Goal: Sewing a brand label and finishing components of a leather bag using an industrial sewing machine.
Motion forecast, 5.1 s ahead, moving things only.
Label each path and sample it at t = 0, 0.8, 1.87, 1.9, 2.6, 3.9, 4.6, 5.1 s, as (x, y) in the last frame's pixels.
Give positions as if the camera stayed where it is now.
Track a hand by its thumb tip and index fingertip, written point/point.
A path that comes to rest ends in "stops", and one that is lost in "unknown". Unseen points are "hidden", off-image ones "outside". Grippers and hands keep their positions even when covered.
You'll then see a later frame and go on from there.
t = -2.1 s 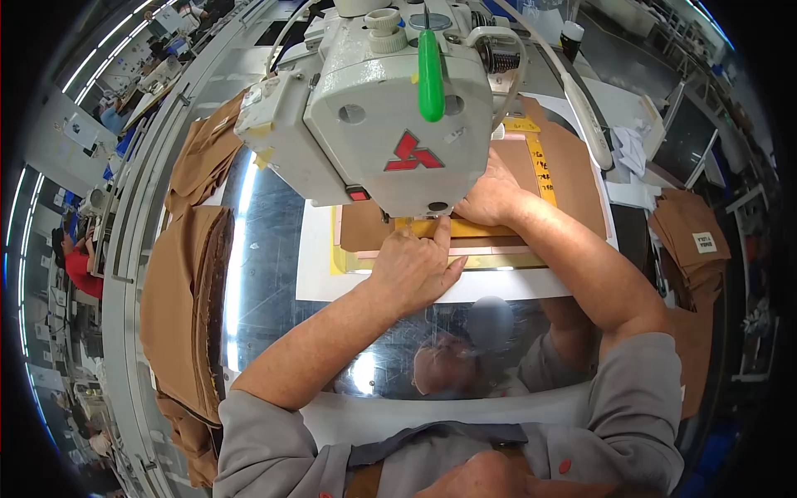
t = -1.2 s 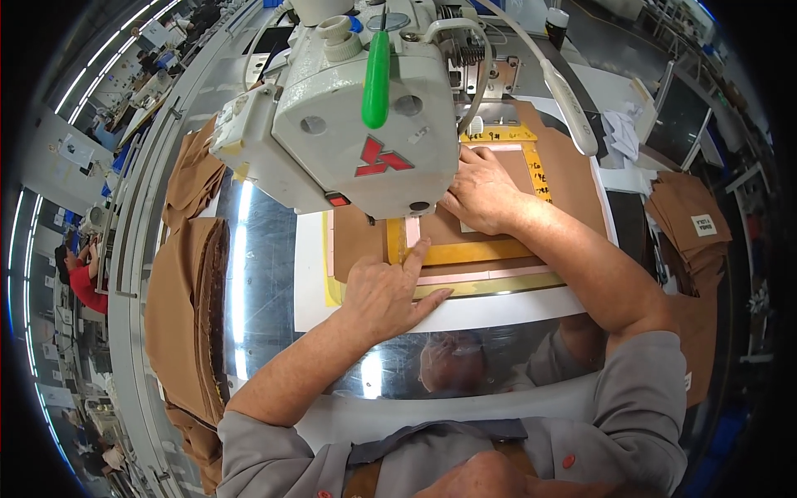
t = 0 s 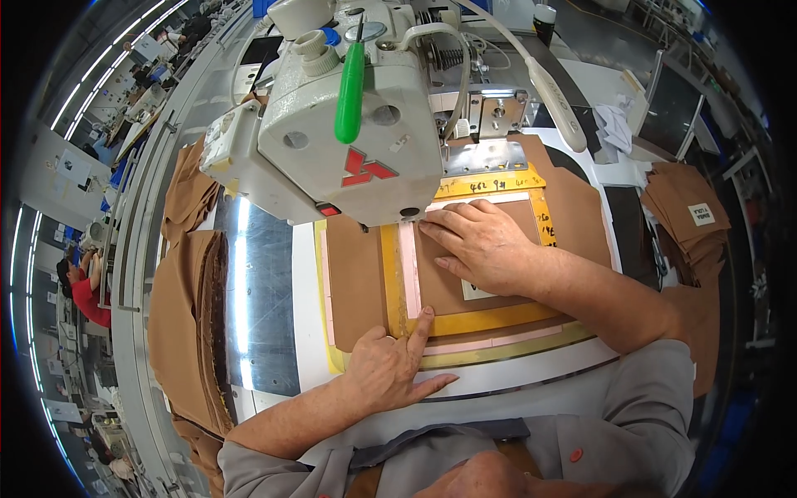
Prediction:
brown fabric panel with labeled pocket: (461, 255) (464, 258) (476, 257) (476, 257) (479, 258) (473, 259) (467, 259) (454, 258)
left hand: (446, 378)/(424, 308) (455, 305)/(428, 252) (503, 304)/(498, 238) (506, 301)/(500, 235) (508, 287)/(502, 230) (452, 294)/(431, 241) (437, 292)/(414, 237) (417, 288)/(394, 241)
right hand: (443, 263)/(427, 227) (494, 259)/(486, 229) (532, 234)/(536, 214) (532, 237)/(535, 216) (523, 253)/(526, 218) (478, 269)/(478, 216) (474, 269)/(470, 218) (483, 262)/(484, 216)

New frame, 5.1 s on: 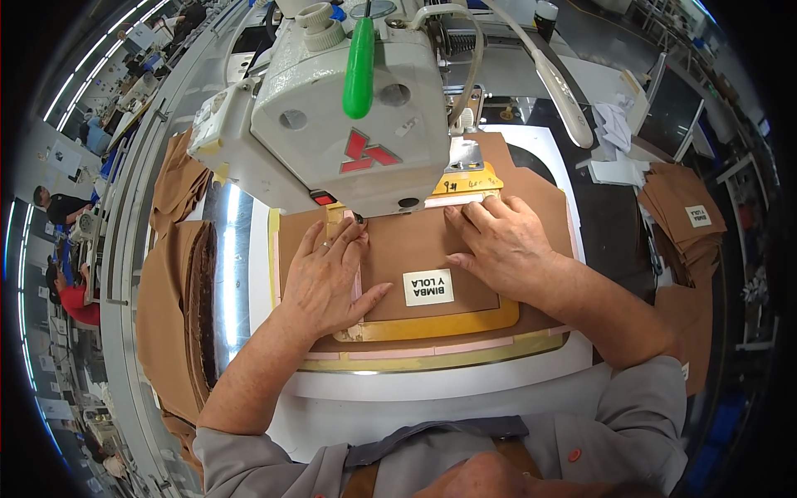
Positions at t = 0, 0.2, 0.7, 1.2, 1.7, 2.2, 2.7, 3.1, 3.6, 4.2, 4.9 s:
brown fabric panel with labeled pocket: (421, 255) (423, 254) (406, 254) (397, 253) (393, 252) (377, 255) (350, 260) (340, 262) (337, 262) (335, 246) (329, 225)
left hand: (382, 285)/(359, 236) (382, 280)/(360, 236) (368, 277)/(341, 238) (371, 271)/(331, 240) (421, 245)/(429, 217) (414, 250)/(421, 218) (395, 259)/(400, 220) (378, 282)/(390, 246) (377, 281)/(390, 242) (375, 279)/(385, 241) (382, 279)/(384, 240)
right hand: (452, 260)/(455, 211) (471, 256)/(474, 210) (456, 262)/(464, 221) (448, 266)/(446, 221) (440, 267)/(443, 219) (438, 264)/(438, 234) (421, 310)/(421, 303) (410, 321)/(413, 309) (408, 326)/(409, 310) (405, 303)/(403, 292) (402, 280)/(396, 251)

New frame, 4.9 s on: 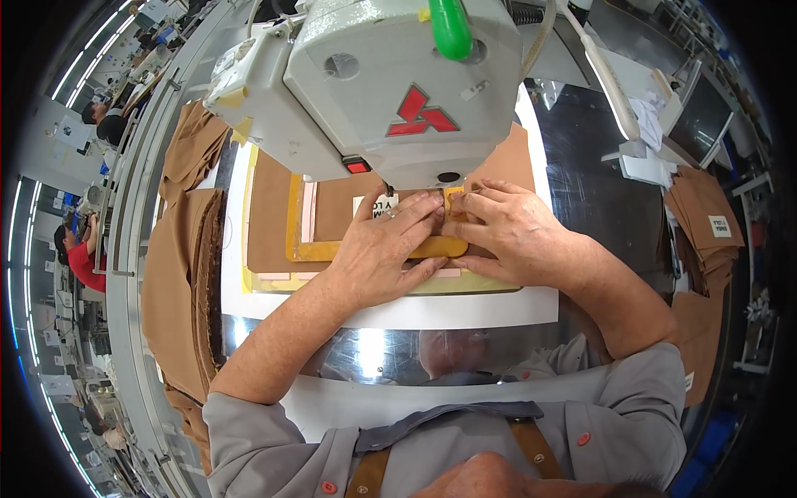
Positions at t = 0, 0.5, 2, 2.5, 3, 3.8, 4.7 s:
brown fabric panel with labeled pocket: (384, 199) (383, 186) (406, 158) (480, 146) (484, 142) (502, 353) (525, 339)
left hand: (434, 261)/(438, 220) (426, 247)/(431, 202) (284, 218)/(269, 198) (351, 209)/(321, 181) (367, 202)/(345, 176) (399, 425)/(353, 362) (422, 404)/(430, 399)
right hand: (458, 262)/(454, 232) (463, 236)/(455, 200) (522, 194)/(530, 158) (577, 180)/(603, 158) (571, 176)/(570, 163) (611, 333)/(632, 301) (625, 305)/(630, 298)

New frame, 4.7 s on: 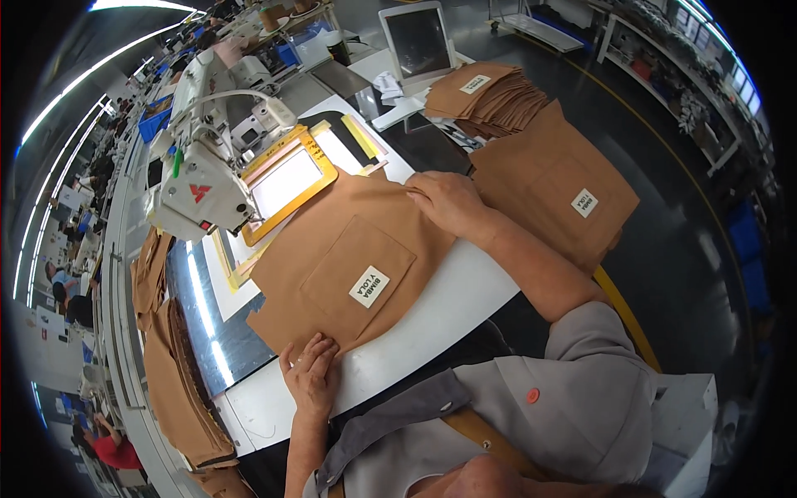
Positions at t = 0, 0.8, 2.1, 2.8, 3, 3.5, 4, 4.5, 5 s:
brown fabric panel with labeled pocket: (352, 264) (553, 203) (554, 189) stops
white fabric strip: (396, 115) (396, 115) (395, 122) (317, 235) (310, 219) (303, 227) (306, 214) stops
left hand: (337, 358)/(335, 348) (402, 329)/(400, 299) (288, 351)/(279, 338) (314, 236)/(303, 224) (291, 243)/(280, 233) (299, 254)/(285, 239) (319, 246)/(290, 225) stops
right hand: (412, 196)/(414, 189) (594, 159)/(595, 147) (404, 116)/(405, 114) (330, 231)/(325, 224) (336, 254)/(321, 222) (333, 254)/(324, 217) (332, 242)/(331, 201) (328, 236)/(332, 197) (331, 232)/(338, 193)

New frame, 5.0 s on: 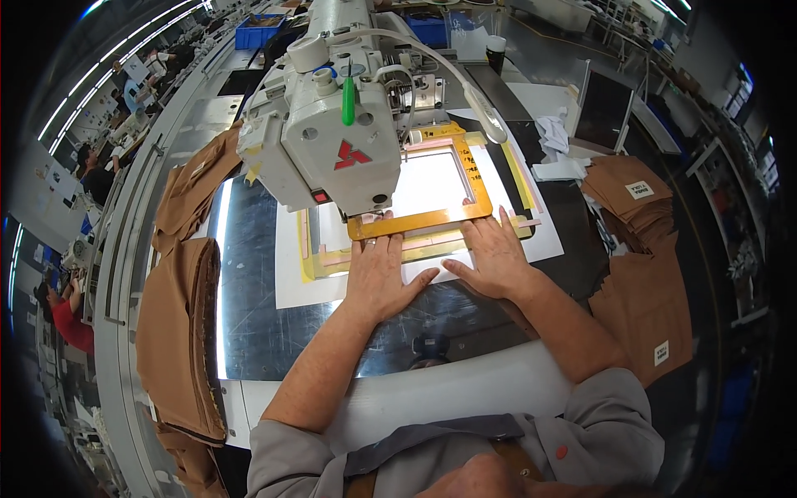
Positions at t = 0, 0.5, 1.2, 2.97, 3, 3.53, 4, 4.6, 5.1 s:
plain brown fabric panel: (177, 334) (177, 334) (177, 334) (432, 355) (432, 355) (441, 322) (435, 314) (428, 243) (423, 201)
left hand: (434, 269)/(393, 225) (434, 256)/(381, 231) (269, 258)/(246, 246) (380, 290)/(369, 275) (375, 294)/(364, 281) (347, 259)/(340, 252) (337, 244)/(332, 241) (337, 176)/(334, 167) (332, 171)/(329, 162)
right hand: (445, 262)/(464, 219) (452, 248)/(473, 212) (481, 216)/(513, 187) (501, 315)/(515, 299) (504, 315)/(517, 298) (484, 231)/(492, 223) (491, 217)/(494, 215) (468, 146)/(474, 149) (463, 95)/(469, 90)

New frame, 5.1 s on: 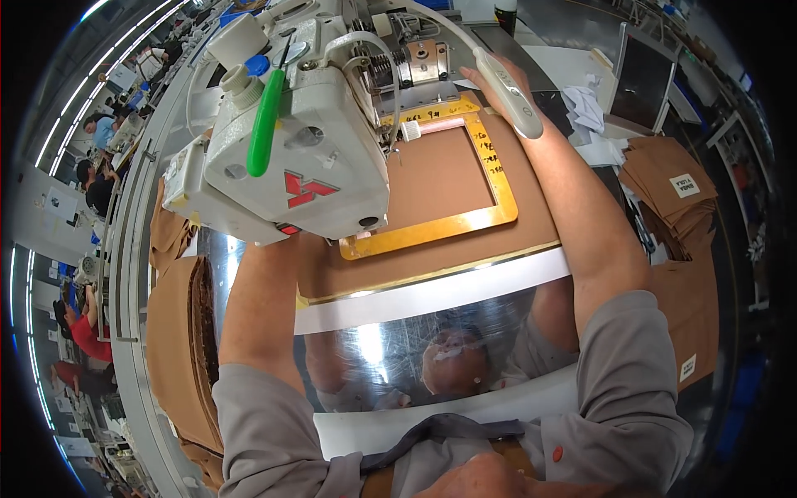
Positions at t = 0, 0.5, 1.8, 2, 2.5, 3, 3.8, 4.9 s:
plain brown fabric panel: (430, 193) (423, 202) (411, 200) (423, 195) (432, 195) (436, 189) (409, 198) (411, 198)
left hand: (318, 171)/(314, 160) (324, 259)/(303, 227) (343, 315)/(321, 270) (335, 314)/(306, 266) (335, 315)/(308, 269) (333, 313)/(309, 270) (341, 310)/(319, 274) (336, 285)/(325, 262)
right hand: (468, 64)/(475, 58) (516, 186)/(528, 150) (551, 248)/(552, 206) (543, 252)/(546, 216) (546, 250)/(552, 219) (554, 239)/(559, 214) (548, 245)/(546, 210) (544, 229)/(544, 204)

